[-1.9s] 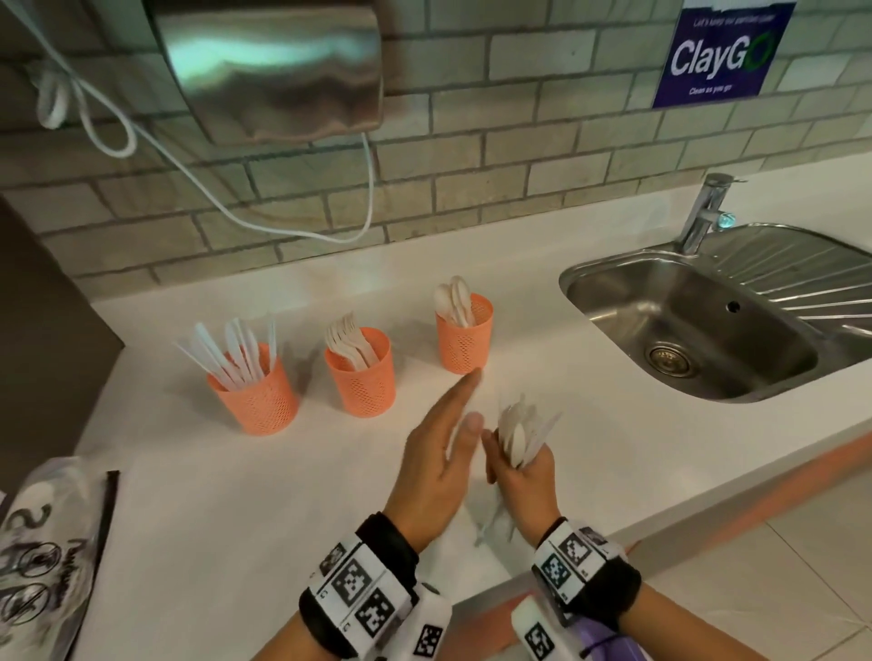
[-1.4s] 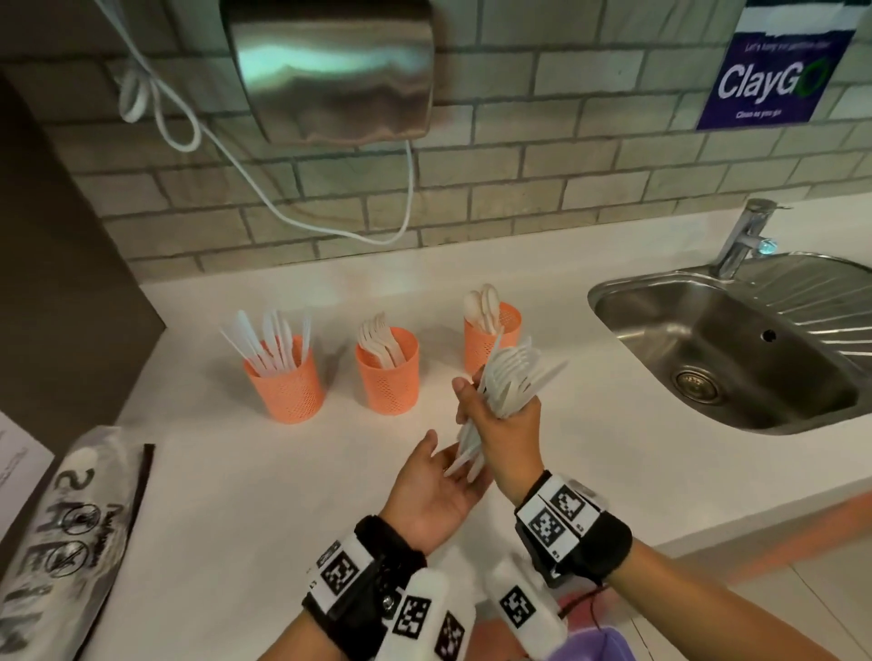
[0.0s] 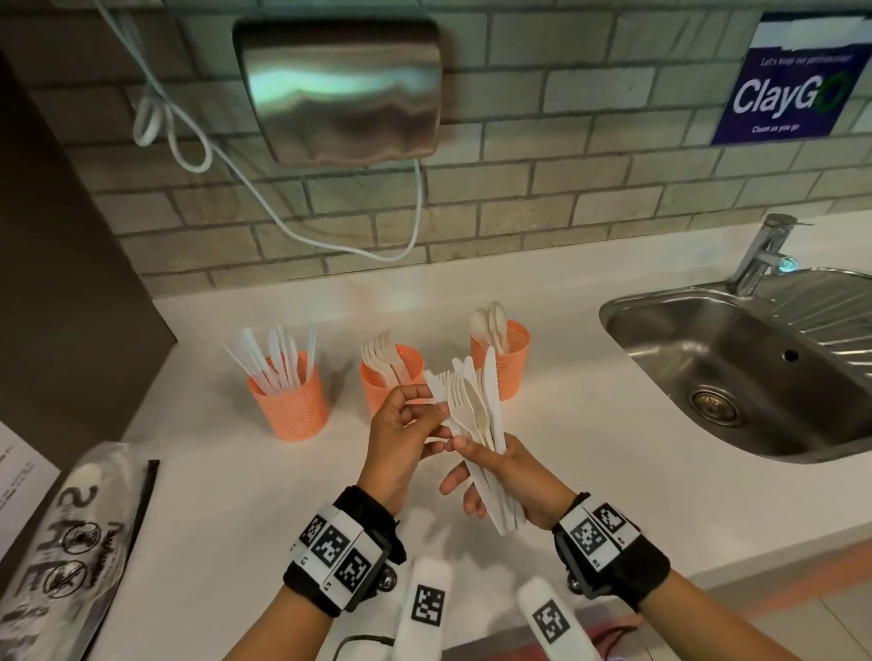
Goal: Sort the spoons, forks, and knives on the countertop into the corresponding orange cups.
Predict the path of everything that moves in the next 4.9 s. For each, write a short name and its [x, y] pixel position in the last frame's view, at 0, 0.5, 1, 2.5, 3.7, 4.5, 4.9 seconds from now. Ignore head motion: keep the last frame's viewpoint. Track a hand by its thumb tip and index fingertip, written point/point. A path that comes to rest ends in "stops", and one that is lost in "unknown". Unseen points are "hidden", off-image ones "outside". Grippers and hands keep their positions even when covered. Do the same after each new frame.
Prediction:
bunch of white plastic cutlery: [477, 433] [489, 440] [476, 457] [477, 464] [475, 430] [470, 418] [476, 415]
white plastic knives: hidden [363, 382] [407, 393] [357, 369] [441, 403] [234, 289] [287, 345]
left hand: [444, 403]/[437, 391] [381, 369]/[388, 371] [444, 402]/[446, 407] [324, 323]/[361, 341] [464, 415]/[457, 408] [248, 281]/[269, 281] [297, 337]/[289, 323]
right hand: [452, 434]/[438, 446] [461, 449]/[452, 459] [457, 489]/[441, 482] [451, 481]/[467, 489] [456, 452]/[474, 447] [465, 403]/[446, 427] [476, 396]/[444, 419]

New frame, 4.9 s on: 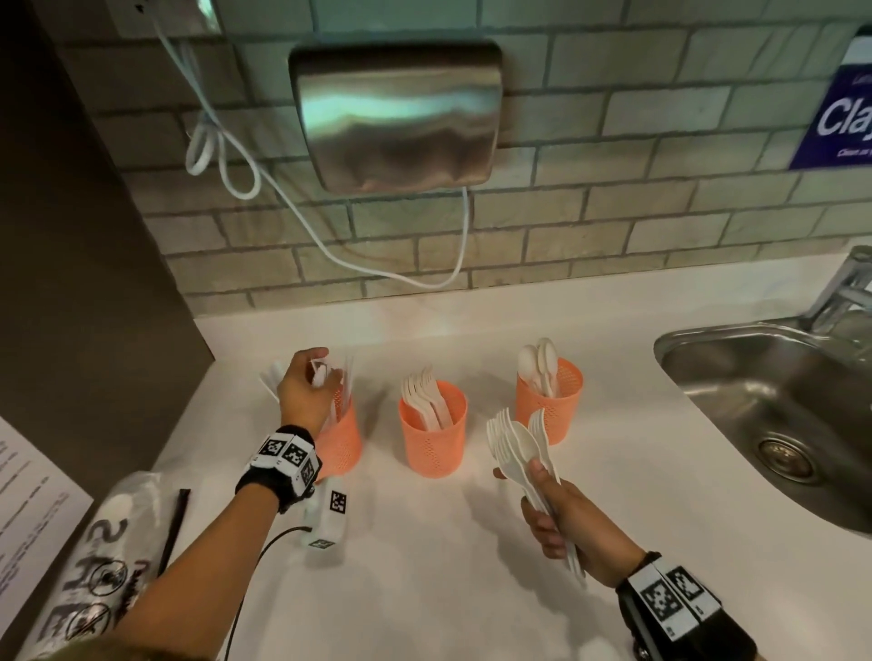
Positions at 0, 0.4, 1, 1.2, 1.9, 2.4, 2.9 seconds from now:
bunch of white plastic cutlery: [529, 474] [523, 466] [530, 481] [525, 487] [541, 503] [527, 500] [543, 491]
white plastic forks: hidden hidden [494, 486] [489, 466] [463, 482] [490, 486] [457, 430]
left hand: [335, 370]/[327, 354] [394, 375]/[397, 359] [475, 450]/[496, 452] [483, 437]/[504, 433] [450, 445]/[468, 438] [536, 489]/[529, 488] [449, 381]/[467, 390]
right hand: [530, 453]/[492, 474] [523, 447]/[481, 464] [518, 465]/[484, 468] [508, 475]/[484, 498] [517, 499]/[487, 512] [522, 511]/[520, 504] [538, 498]/[545, 526]

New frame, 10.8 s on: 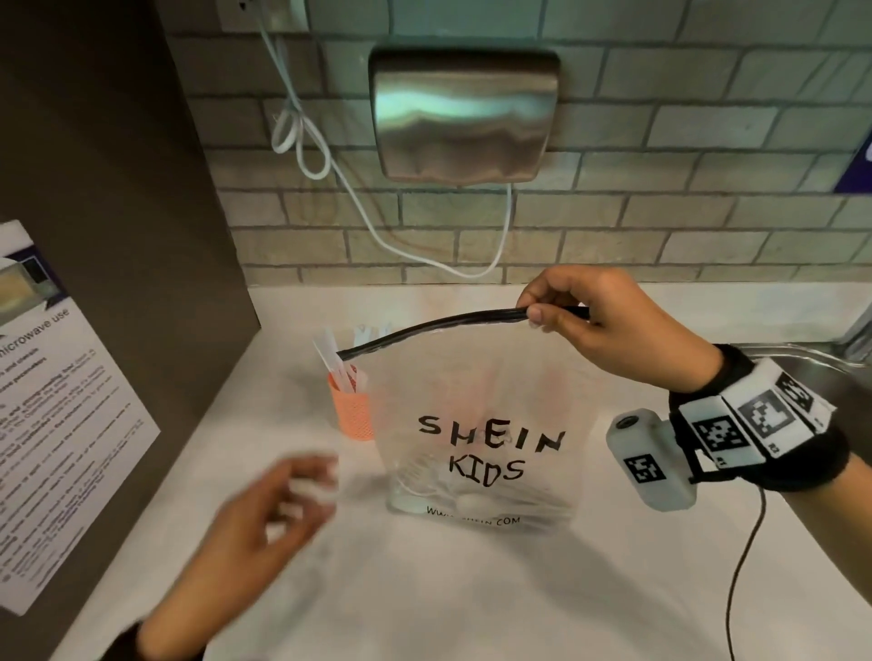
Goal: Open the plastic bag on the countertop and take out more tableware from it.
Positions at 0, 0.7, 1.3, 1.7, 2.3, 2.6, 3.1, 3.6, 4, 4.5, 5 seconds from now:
translucent SHEIN zip bag: [474, 425] [473, 423] [452, 419] [489, 420] [486, 448] [489, 449] [486, 472] [448, 479] [475, 501] [482, 549] [491, 567]
left hand: [337, 517]/[346, 464] [351, 306]/[360, 305] [625, 341]/[614, 340] [365, 307]/[366, 308] [458, 374]/[434, 358] [453, 367]/[425, 370] [411, 469]/[395, 431] [389, 388]/[405, 379] [424, 487]/[422, 481] [410, 516]/[424, 488] [490, 621]/[491, 607]
right hand: [525, 310]/[514, 311] [652, 352]/[627, 349] [629, 352]/[634, 344] [695, 338]/[679, 332] [631, 368]/[644, 343] [594, 406]/[609, 364] [600, 421]/[596, 405] [513, 540]/[497, 501] [611, 499]/[562, 478] [553, 571]/[549, 566] [608, 511]/[581, 494]

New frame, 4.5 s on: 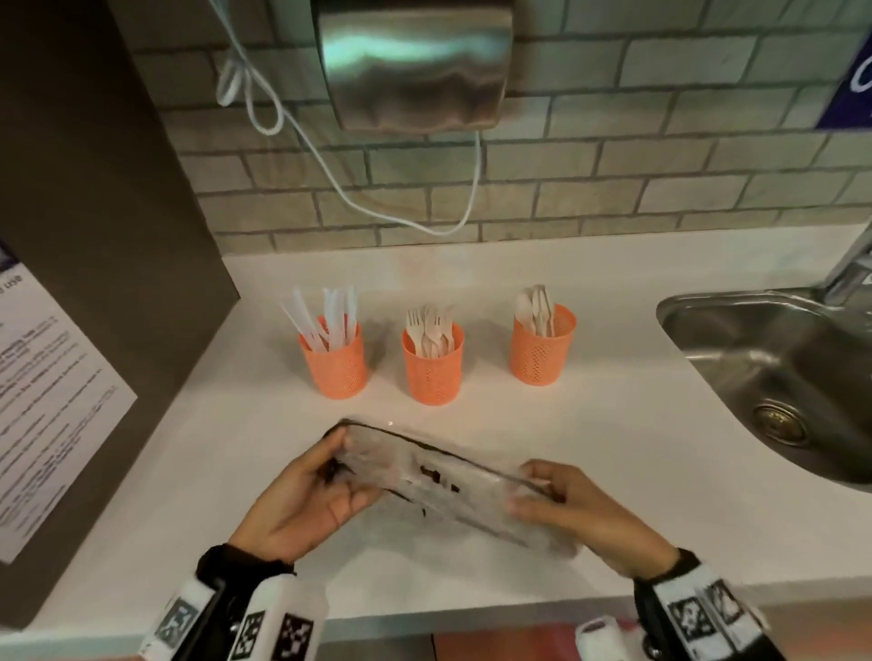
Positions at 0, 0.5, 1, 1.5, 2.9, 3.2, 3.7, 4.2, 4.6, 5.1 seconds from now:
translucent SHEIN zip bag: [447, 491] [485, 508] [459, 499] [445, 510] [441, 473] [436, 468] [435, 485] [427, 466] stops
left hand: [350, 452]/[376, 431] [438, 547]/[447, 538] [374, 440]/[403, 459] [412, 492]/[396, 528] [379, 477]/[416, 415] [378, 469]/[409, 414] [381, 489]/[412, 427] unknown
right hand: [495, 499]/[500, 499] [550, 443]/[531, 432] [503, 477]/[499, 472] [484, 501]/[479, 506] [505, 476]/[458, 411] [488, 491]/[451, 404] [479, 467]/[460, 438] unknown

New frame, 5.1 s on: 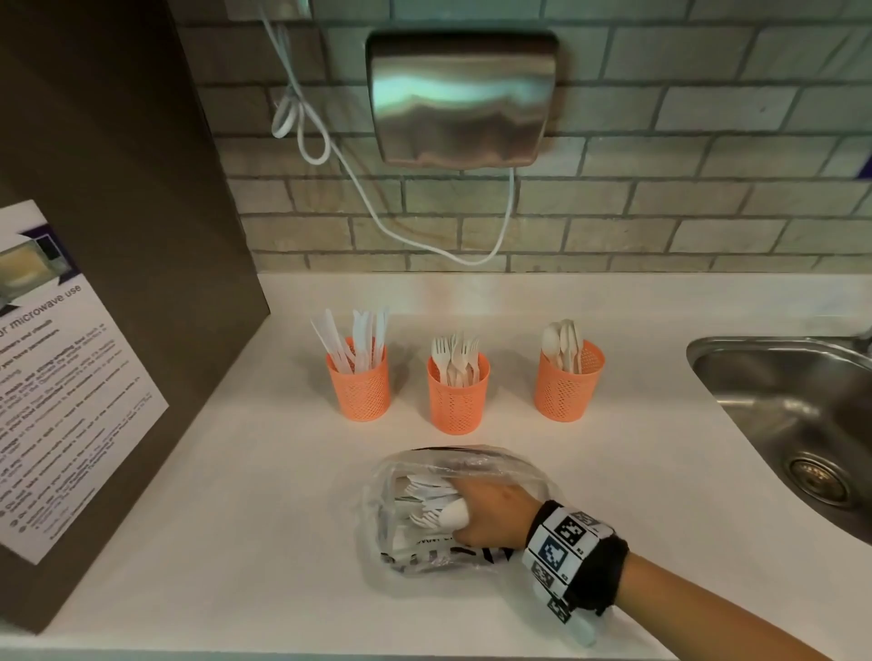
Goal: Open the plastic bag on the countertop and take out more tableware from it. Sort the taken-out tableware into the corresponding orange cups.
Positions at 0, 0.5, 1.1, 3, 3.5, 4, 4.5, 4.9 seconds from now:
large bunch of white plastic cutlery: hidden hidden hidden hidden hidden [591, 571] [582, 578] [572, 584]
white plastic knife: hidden hidden hidden hidden hidden hidden [545, 538] [484, 494]

